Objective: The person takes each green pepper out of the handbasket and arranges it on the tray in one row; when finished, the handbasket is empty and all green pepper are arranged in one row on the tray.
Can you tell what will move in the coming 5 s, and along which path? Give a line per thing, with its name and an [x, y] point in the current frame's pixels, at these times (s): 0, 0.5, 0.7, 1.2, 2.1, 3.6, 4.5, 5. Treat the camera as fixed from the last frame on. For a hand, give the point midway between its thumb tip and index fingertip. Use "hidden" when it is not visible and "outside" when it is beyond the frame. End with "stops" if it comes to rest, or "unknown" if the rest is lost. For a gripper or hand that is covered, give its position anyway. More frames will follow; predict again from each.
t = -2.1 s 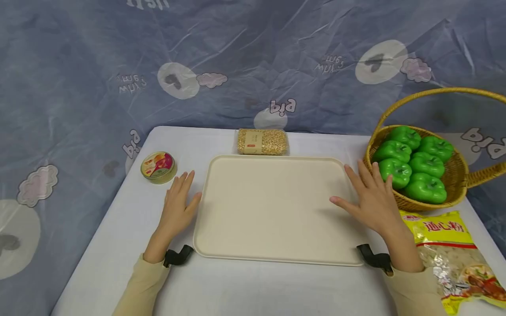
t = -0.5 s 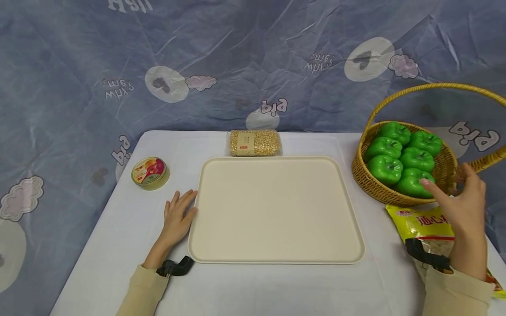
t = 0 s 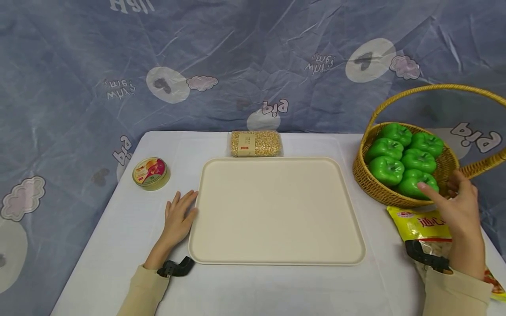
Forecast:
green bell pepper: [417, 183] [417, 183] [417, 183] [418, 183] [432, 179] [242, 171] [206, 181] [204, 183]
right hand: [446, 178] [439, 181] [436, 182] [433, 183] [449, 178] [242, 169] [207, 178] [210, 183]

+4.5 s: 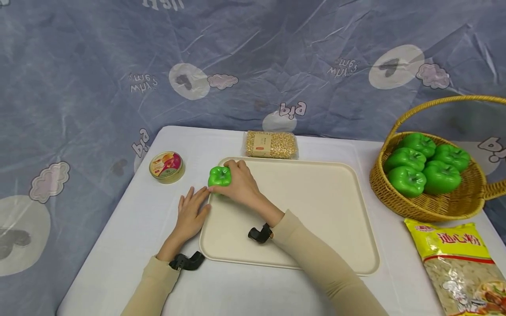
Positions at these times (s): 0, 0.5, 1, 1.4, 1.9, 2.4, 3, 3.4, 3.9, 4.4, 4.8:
right hand: [222, 176] [225, 181] [224, 181] [227, 180] [254, 175] [321, 175] [423, 167] [438, 172] [433, 173] [428, 175] [425, 177]

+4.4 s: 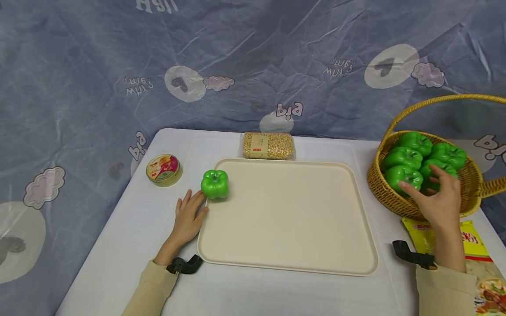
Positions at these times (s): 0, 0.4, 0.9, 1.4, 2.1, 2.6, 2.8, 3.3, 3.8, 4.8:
green bell pepper: [403, 179] [403, 179] [403, 179] [404, 179] [409, 179] [421, 171] [405, 169] [315, 172] [265, 176] [244, 182]
right hand: [424, 174] [421, 175] [418, 177] [416, 177] [423, 175] [434, 166] [415, 165] [322, 168] [267, 173] [248, 181]

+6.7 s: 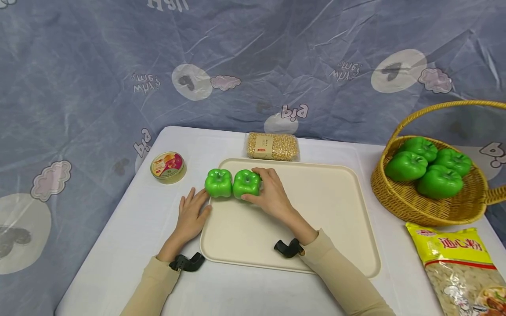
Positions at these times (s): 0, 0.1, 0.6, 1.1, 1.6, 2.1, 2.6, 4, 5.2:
green bell pepper: [440, 182] [440, 182] [440, 182] [440, 182] [440, 182] [440, 182] [440, 182] [443, 181] [456, 177]
right hand: [253, 183] [254, 183] [284, 176] [369, 170] [463, 163] [472, 168] [468, 171] [461, 178] [474, 173]

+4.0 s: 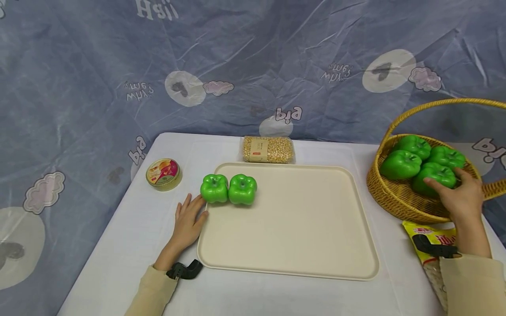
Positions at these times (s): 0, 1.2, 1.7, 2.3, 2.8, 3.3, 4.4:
green bell pepper: [435, 178] [448, 174] [432, 166] [339, 177] [294, 184] [275, 192] [269, 191]
right hand: [454, 174] [467, 169] [448, 163] [348, 172] [299, 181] [280, 189] [275, 189]

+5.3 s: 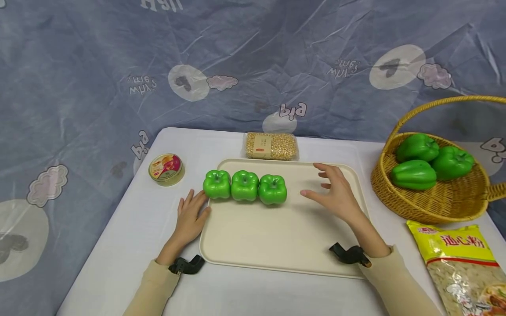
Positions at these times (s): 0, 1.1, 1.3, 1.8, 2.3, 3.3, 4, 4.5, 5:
green bell pepper: [414, 175] [414, 175] [414, 175] [414, 175] [414, 174] [424, 168] [430, 157] [402, 157] [345, 175]
right hand: [315, 177] [450, 164] [444, 167] [438, 170] [435, 170] [442, 167] [445, 156] [412, 157] [354, 177]

